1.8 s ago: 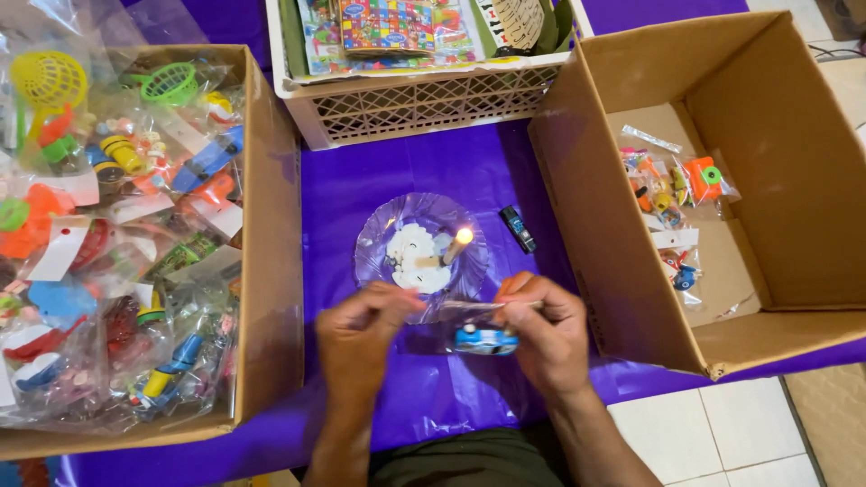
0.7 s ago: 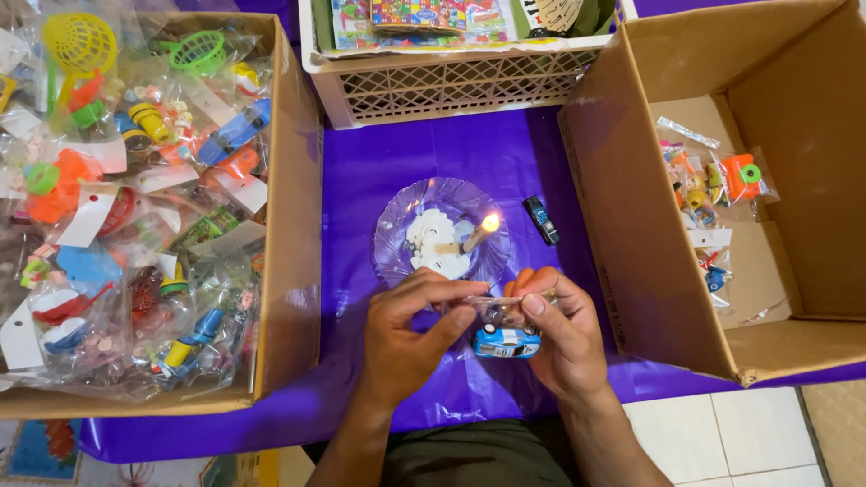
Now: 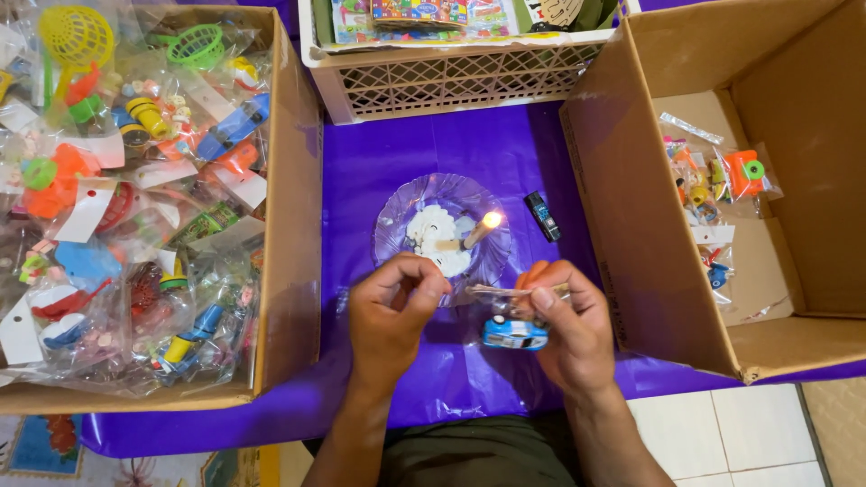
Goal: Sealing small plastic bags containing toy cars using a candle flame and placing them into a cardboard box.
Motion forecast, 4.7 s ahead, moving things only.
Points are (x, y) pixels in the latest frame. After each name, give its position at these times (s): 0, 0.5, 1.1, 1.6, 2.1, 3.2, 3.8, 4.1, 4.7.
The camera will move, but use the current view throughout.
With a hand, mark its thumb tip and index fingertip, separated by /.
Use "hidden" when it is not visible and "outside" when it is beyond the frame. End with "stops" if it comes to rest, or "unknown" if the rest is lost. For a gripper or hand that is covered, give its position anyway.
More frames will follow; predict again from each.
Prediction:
clear bag with blue toy car: (514, 323) (498, 320) (472, 319) (468, 311) (487, 318) (496, 296) (500, 285) (505, 278) (515, 272)
left hand: (440, 274)/(445, 283) (484, 299)/(486, 294) (458, 295)/(464, 297) (444, 291)/(454, 286) (500, 335)/(502, 299) (484, 283)/(480, 270) (474, 251)/(476, 247) (480, 242)/(478, 239) (490, 259)/(486, 240)
right hand: (537, 289)/(529, 295) (523, 292)/(515, 289) (515, 291)/(512, 296) (537, 274)/(519, 265) (501, 364)/(486, 306) (529, 279)/(523, 281) (538, 256)/(530, 265) (539, 248)/(535, 264) (548, 245)/(532, 255)

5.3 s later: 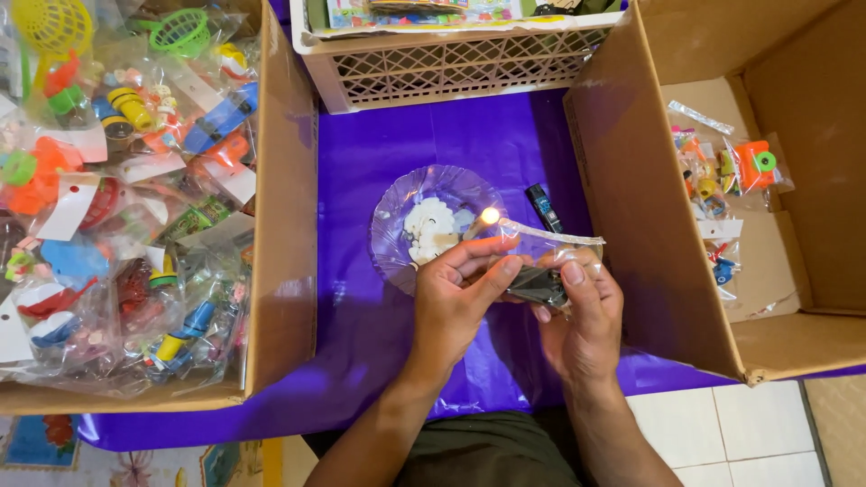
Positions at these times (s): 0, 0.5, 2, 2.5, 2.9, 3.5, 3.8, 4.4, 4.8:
clear bag with blue toy car: (539, 271) (528, 267) (490, 257) (480, 255) (466, 296) (463, 320) (473, 309) (469, 299) (474, 285)
left hand: (514, 260)/(509, 239) (506, 254)/(502, 234) (463, 246)/(461, 226) (454, 241)/(449, 224) (462, 300)/(448, 238) (457, 297)/(460, 284) (473, 299)/(471, 281) (467, 273)/(464, 267) (463, 260)/(462, 250)
right hand: (570, 261)/(549, 264) (558, 257)/(539, 259) (518, 245)/(501, 250) (505, 241)/(488, 245) (493, 294)/(485, 281) (485, 315)/(482, 303) (480, 304)/(482, 292) (490, 284)/(484, 271) (515, 284)/(514, 273)

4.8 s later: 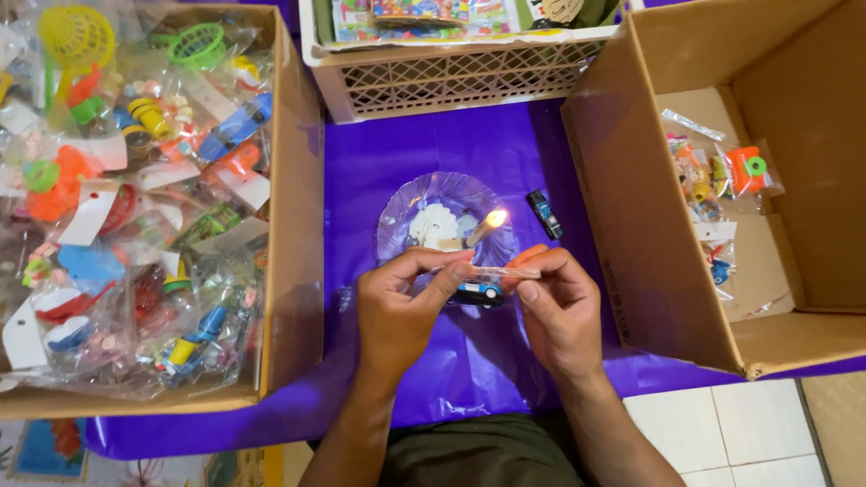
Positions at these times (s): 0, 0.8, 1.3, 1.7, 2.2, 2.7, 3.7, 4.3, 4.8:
clear bag with blue toy car: (482, 285) (473, 289) (474, 297) (466, 287) (456, 282) (449, 271) (447, 265) (449, 266) (460, 263)
left hand: (471, 261)/(469, 252) (467, 265)/(462, 257) (463, 282)/(459, 251) (440, 273)/(439, 263) (427, 259)/(430, 257) (411, 246)/(413, 250) (415, 239)/(417, 240) (411, 239)/(415, 240) (424, 235)/(425, 235)
right hand: (521, 284)/(519, 274) (524, 269)/(519, 273) (524, 272)/(517, 279) (508, 249)/(505, 251) (505, 241)/(503, 245) (504, 239)/(500, 242) (490, 246)/(487, 254) (488, 249)/(485, 257) (503, 247)/(499, 253)

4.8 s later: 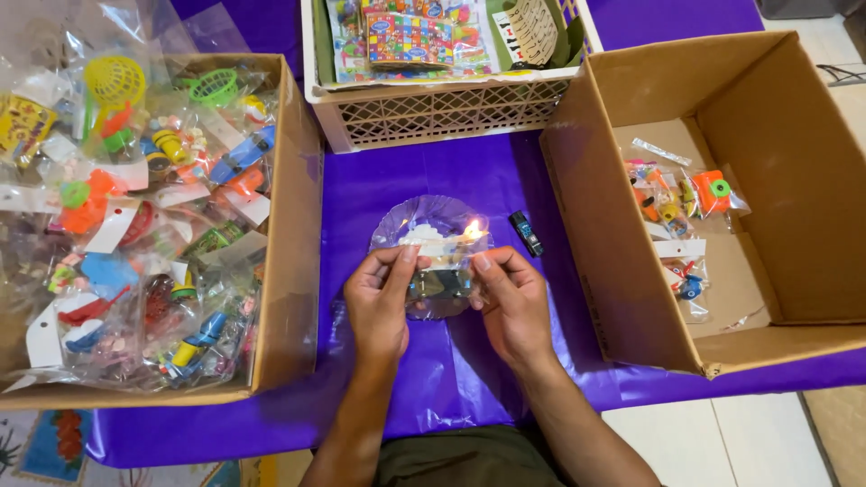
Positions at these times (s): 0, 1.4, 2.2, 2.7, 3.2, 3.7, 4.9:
clear bag with blue toy car: (442, 273) (452, 284) (453, 298) (450, 297) (452, 301) (457, 320) (622, 323)
left hand: (409, 248)/(411, 249) (429, 269)/(427, 269) (431, 283)/(428, 283) (420, 279)/(420, 279) (422, 284)/(422, 284) (431, 298)/(430, 299) (469, 332)/(474, 306)
right hand: (480, 257)/(477, 263) (516, 270)/(508, 253) (512, 277)/(502, 269) (549, 263)/(525, 286) (523, 287)/(499, 260) (480, 302)/(476, 287) (630, 316)/(633, 294)

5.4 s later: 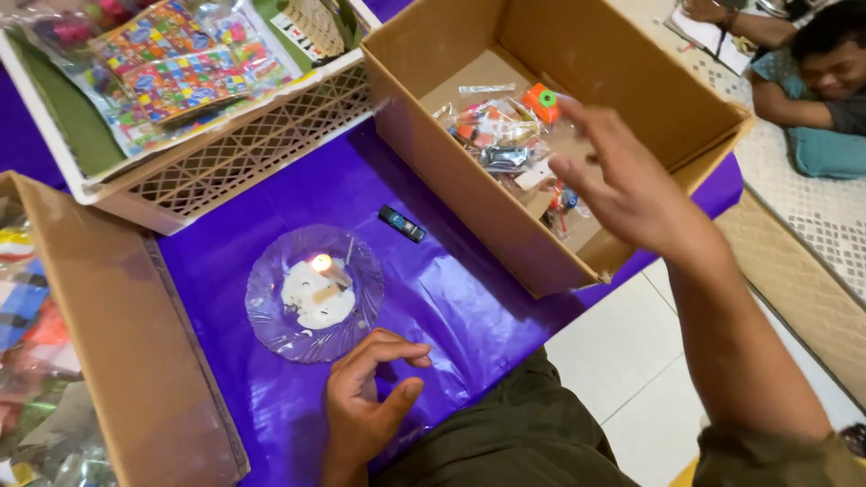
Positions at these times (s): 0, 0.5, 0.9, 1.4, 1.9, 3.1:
clear bag with red, white and blue toy: (5, 386) (5, 386) (5, 386) (5, 386) (5, 386) outside
left hand: (421, 378)/(425, 351) (402, 363)/(411, 350) (399, 360)/(409, 350) (336, 385)/(348, 373) outside outside
right hand: (554, 161)/(557, 102) (516, 223)/(517, 216) (501, 215)/(506, 223) (493, 250)/(471, 230) outside outside

